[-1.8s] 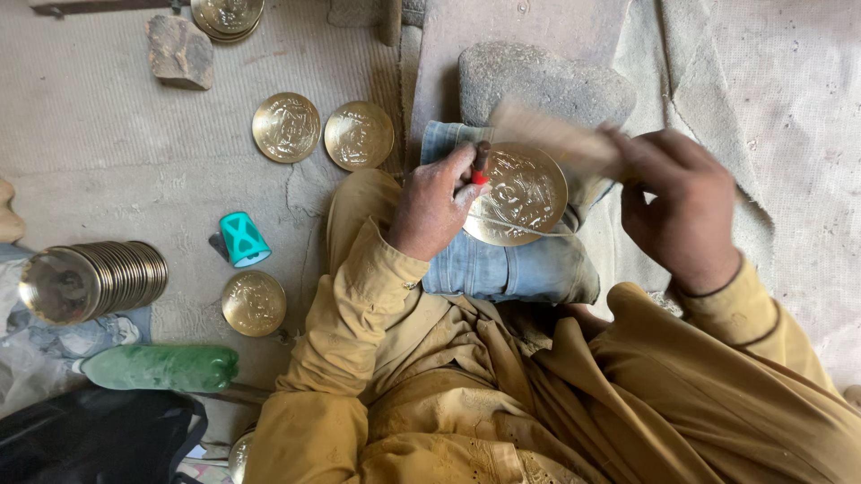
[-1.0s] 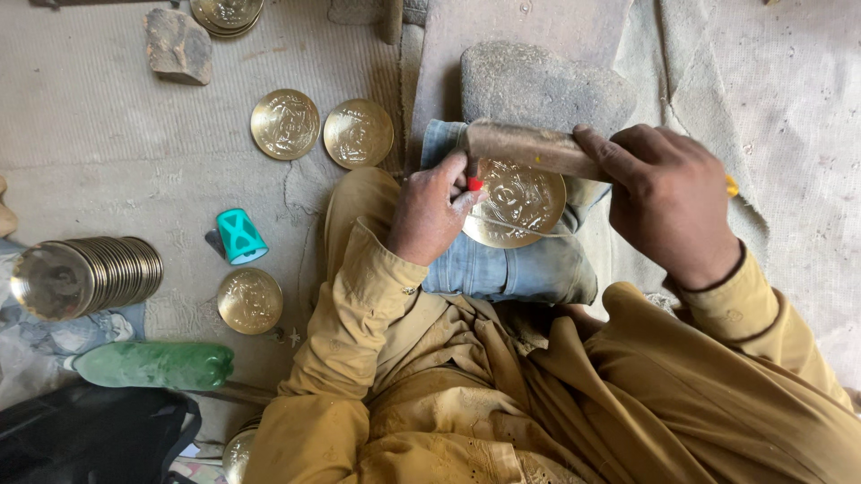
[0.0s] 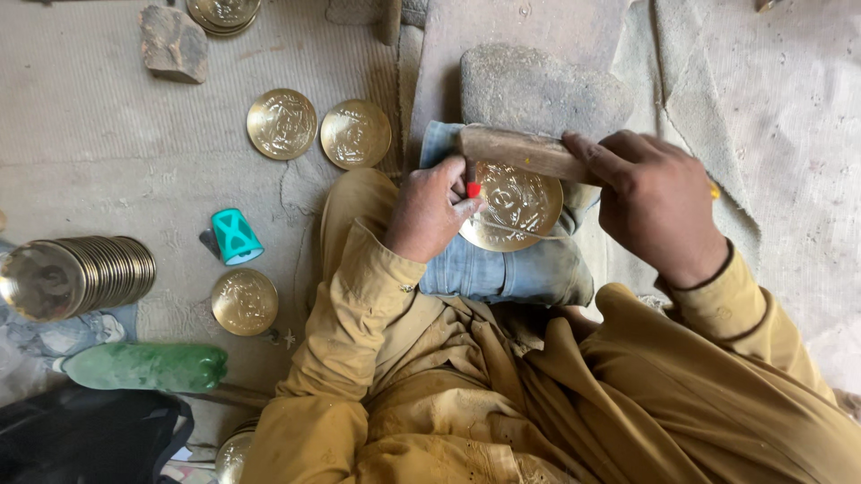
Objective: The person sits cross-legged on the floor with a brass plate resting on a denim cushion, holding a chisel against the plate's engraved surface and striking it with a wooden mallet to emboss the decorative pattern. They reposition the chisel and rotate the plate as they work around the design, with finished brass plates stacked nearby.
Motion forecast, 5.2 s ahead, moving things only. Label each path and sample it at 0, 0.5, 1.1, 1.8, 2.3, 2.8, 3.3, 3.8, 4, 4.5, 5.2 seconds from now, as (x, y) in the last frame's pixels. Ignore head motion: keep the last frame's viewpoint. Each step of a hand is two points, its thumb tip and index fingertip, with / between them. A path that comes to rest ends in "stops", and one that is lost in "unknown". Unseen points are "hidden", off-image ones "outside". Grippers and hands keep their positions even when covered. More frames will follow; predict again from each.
metal chisel with red band: (472, 187) (474, 191) (476, 194) (470, 197) (439, 173) (523, 187) (541, 174) (553, 180) (555, 182) (560, 188) (571, 199)
wooden mallet stick: (549, 157) (549, 131) (544, 156) (561, 159) (534, 158) (601, 152) (667, 153) (704, 141) (713, 147) (663, 174) (733, 186)
engraved brass plate: (509, 199) (509, 199) (509, 199) (500, 183) (491, 192) (512, 194) stops
left hand: (486, 203)/(469, 181) (488, 209)/(472, 181) (488, 203)/(478, 185) (480, 207)/(473, 191) (441, 187)/(438, 146) (539, 199)/(533, 173) (555, 191)/(548, 155) (564, 197)/(564, 165) (564, 198)/(566, 167) (569, 204)/(572, 173) (568, 213)/(583, 184)
right hand: (612, 170)/(565, 142) (600, 155)/(582, 114) (609, 183)/(582, 142) (557, 191)/(588, 170) (542, 203)/(557, 176) (597, 202)/(616, 165) (678, 188)/(700, 149) (727, 176)/(725, 141) (722, 181)/(723, 147) (714, 180)/(702, 164) (711, 207)/(736, 179)

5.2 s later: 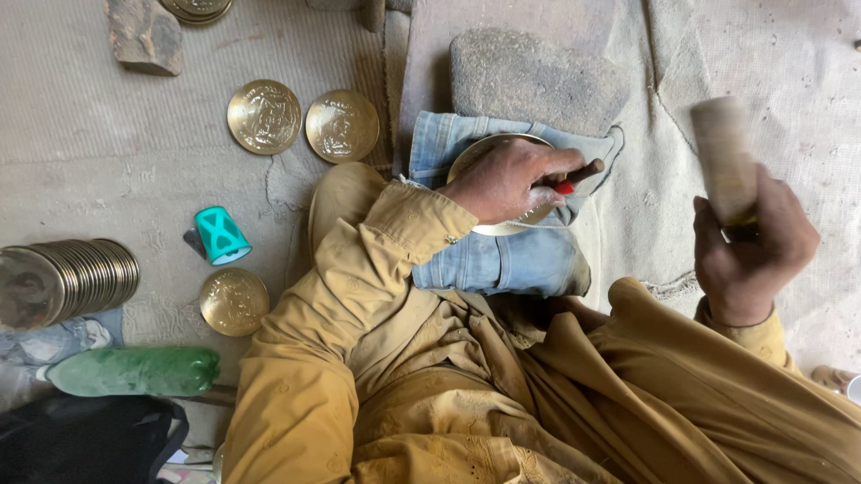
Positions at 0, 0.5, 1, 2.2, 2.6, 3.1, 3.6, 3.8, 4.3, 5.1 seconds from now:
metal chisel with red band: (565, 186) (569, 195) (567, 200) (563, 216) (559, 221) (490, 228) (487, 232) (507, 206) (537, 189) (556, 207)
wooden mallet stick: (728, 169) (671, 196) (707, 213) (686, 234) (712, 255) (568, 173) (537, 178) (580, 169) (679, 162) (707, 193)
left hand: (562, 200)/(577, 170) (569, 218)/(585, 192) (561, 220)/(590, 189) (554, 237)/(560, 220) (545, 236)/(562, 224) (474, 224)/(503, 205) (475, 234)/(495, 215) (509, 218)/(511, 204) (538, 207)/(543, 161) (552, 224)/(588, 186)
right hand: (705, 191)/(731, 162) (684, 205)/(699, 181) (679, 219)/(689, 210) (665, 223)/(673, 224) (664, 217)/(685, 223) (551, 196)/(572, 195) (546, 186)/(556, 169) (568, 172)/(587, 165) (635, 181)/(671, 183) (656, 202)/(672, 222)

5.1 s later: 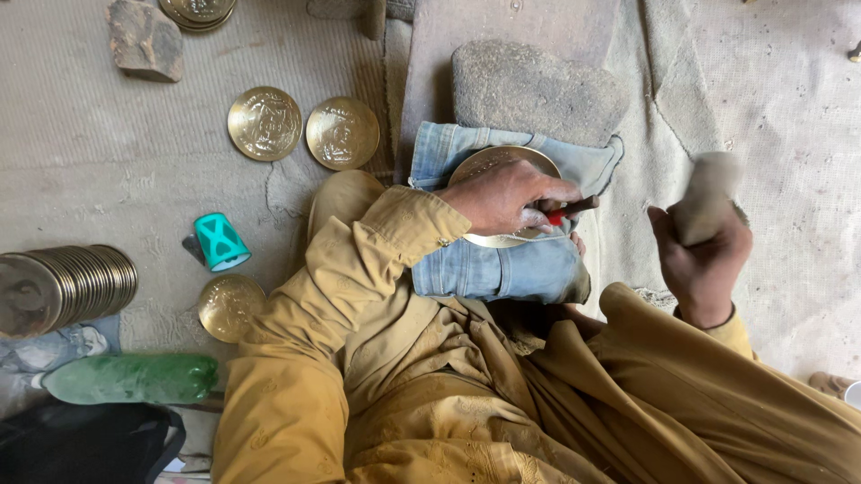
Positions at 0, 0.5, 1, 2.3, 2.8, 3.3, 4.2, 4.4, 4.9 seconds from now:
metal chisel with red band: (556, 215) (555, 219) (554, 225) (540, 227) (507, 173) (519, 195) (447, 167) (420, 157) (301, 142)
wooden mallet stick: (705, 202) (661, 225) (633, 225) (675, 226) (791, 267) (668, 235) (612, 204) (603, 230) (603, 230)
engraved brass plate: (504, 196) (504, 196) (504, 196) (504, 196) (504, 196) (504, 196) (498, 197) (483, 171) (376, 131)
white string: (522, 238) (522, 238) (522, 238) (522, 238) (522, 238) (522, 238) (516, 227) (509, 237) (511, 208)
left hand: (551, 232)/(587, 194) (547, 242)/(581, 211) (548, 247)/(574, 223) (527, 249)/(557, 221) (514, 190)/(513, 172) (526, 206)/(528, 176) (453, 175)/(454, 152) (425, 160)/(419, 146) (320, 136)/(307, 133)
right hand: (655, 210)/(671, 230) (643, 223)/(658, 227) (642, 235)/(647, 230) (626, 225)/(646, 247) (658, 224)/(692, 219) (575, 238)/(594, 229) (563, 243)/(560, 217) (553, 240)/(551, 216) (591, 208)/(588, 193)

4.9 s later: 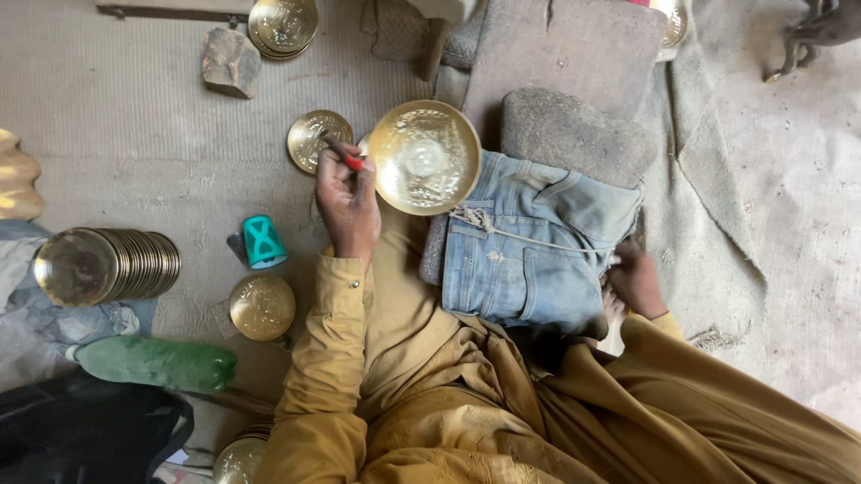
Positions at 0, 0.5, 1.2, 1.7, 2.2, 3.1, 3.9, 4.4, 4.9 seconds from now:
metal chisel with red band: (352, 161) (324, 165) (307, 178) (335, 169) (348, 181) (272, 152) (329, 271) hidden hidden
engraved brass plate: (422, 157) (361, 146) (329, 149) (364, 149) (387, 159) stops
engraved brass plate: (319, 140) (319, 140) (319, 140) (319, 140) (319, 140) (286, 141) (534, 246) (532, 273) (526, 276)
left hand: (370, 158)/(359, 154) (336, 149)/(324, 144) (314, 156)/(299, 154) (348, 152)/(333, 145) (356, 170)/(348, 158) (274, 146)/(264, 140) (340, 262)/(337, 262) (337, 322)/(335, 324) (319, 350)/(317, 352)
right hand: (610, 255)/(607, 241) (583, 287)/(582, 274) (593, 297)/(596, 278) (596, 306)/(600, 282) (601, 309)/(603, 287) (602, 305)/(603, 290) (636, 293)/(630, 277) (595, 283)/(584, 267) (575, 297)/(573, 275)

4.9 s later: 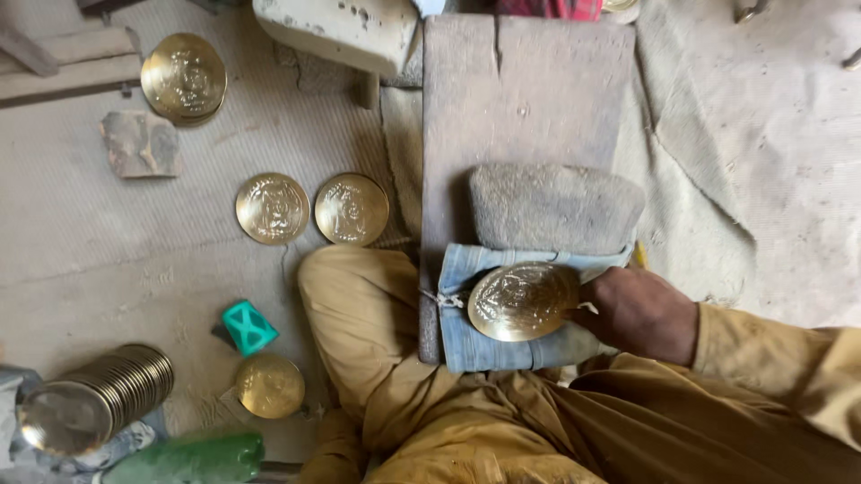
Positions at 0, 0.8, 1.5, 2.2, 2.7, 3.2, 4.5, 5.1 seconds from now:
metal chisel with red band: hidden hidden (484, 310) (486, 293) (491, 294) (494, 290) (445, 276) (536, 255)
wooden mallet stick: (639, 255) (639, 255) (639, 255) (639, 255) (639, 255) (639, 255) hidden (787, 268)
engraved brass plate: (523, 301) (552, 243) (527, 250) (523, 282) (529, 295) stops
white string: (449, 301) (449, 301) (533, 325) (538, 331) (548, 315) (535, 282) (547, 318) (547, 318)
left hand: (335, 386)/(334, 387) (394, 314)/(393, 301) (467, 293)/(481, 288) (474, 291)/(477, 281) (488, 290)/(484, 282) (483, 287)/(488, 275) (450, 284)/(457, 258) (546, 268)/(551, 239)
right hand: (576, 316)/(569, 291) (606, 232)/(607, 229) (574, 225)/(577, 222) (567, 279)/(566, 262) (631, 232)/(623, 222) (592, 255)/(590, 247) (645, 289)/(668, 272) (715, 285)/(739, 265)

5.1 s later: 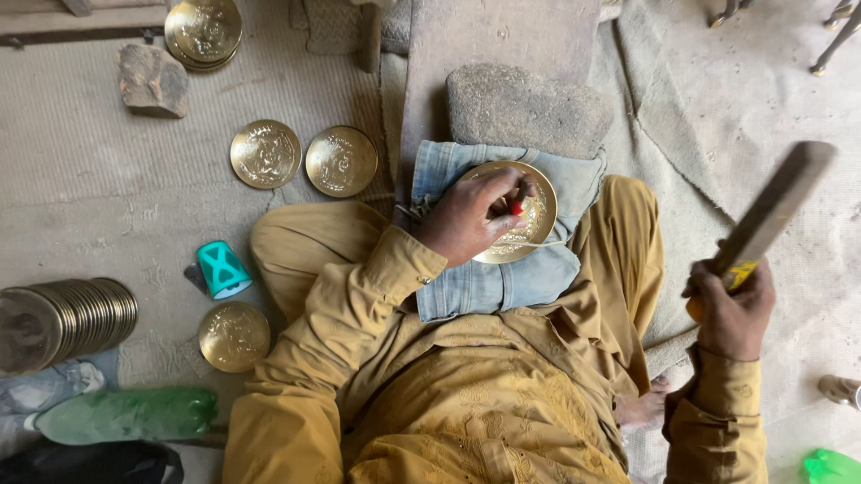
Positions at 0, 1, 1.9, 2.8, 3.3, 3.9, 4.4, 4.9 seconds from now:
metal chisel with red band: (517, 207) (534, 201) (539, 213) (543, 223) (542, 226) (538, 232) (535, 230) (500, 187)
wooden mallet stick: (764, 226) (675, 201) (622, 223) (636, 235) (623, 240) (677, 245) (607, 247) (645, 225)
left hand: (526, 222)/(531, 189) (529, 213)/(543, 186) (533, 234)/(550, 204) (534, 246)/(550, 221) (530, 249)/(540, 225) (527, 251)/(536, 230) (524, 248)/(543, 228) (504, 198)/(506, 160)
right hand: (699, 265)/(722, 245) (668, 246)/(688, 209) (660, 268)/(660, 228) (635, 272)/(655, 254) (632, 269)/(649, 242) (635, 277)/(647, 271) (616, 285)/(640, 258) (575, 249)/(586, 240)

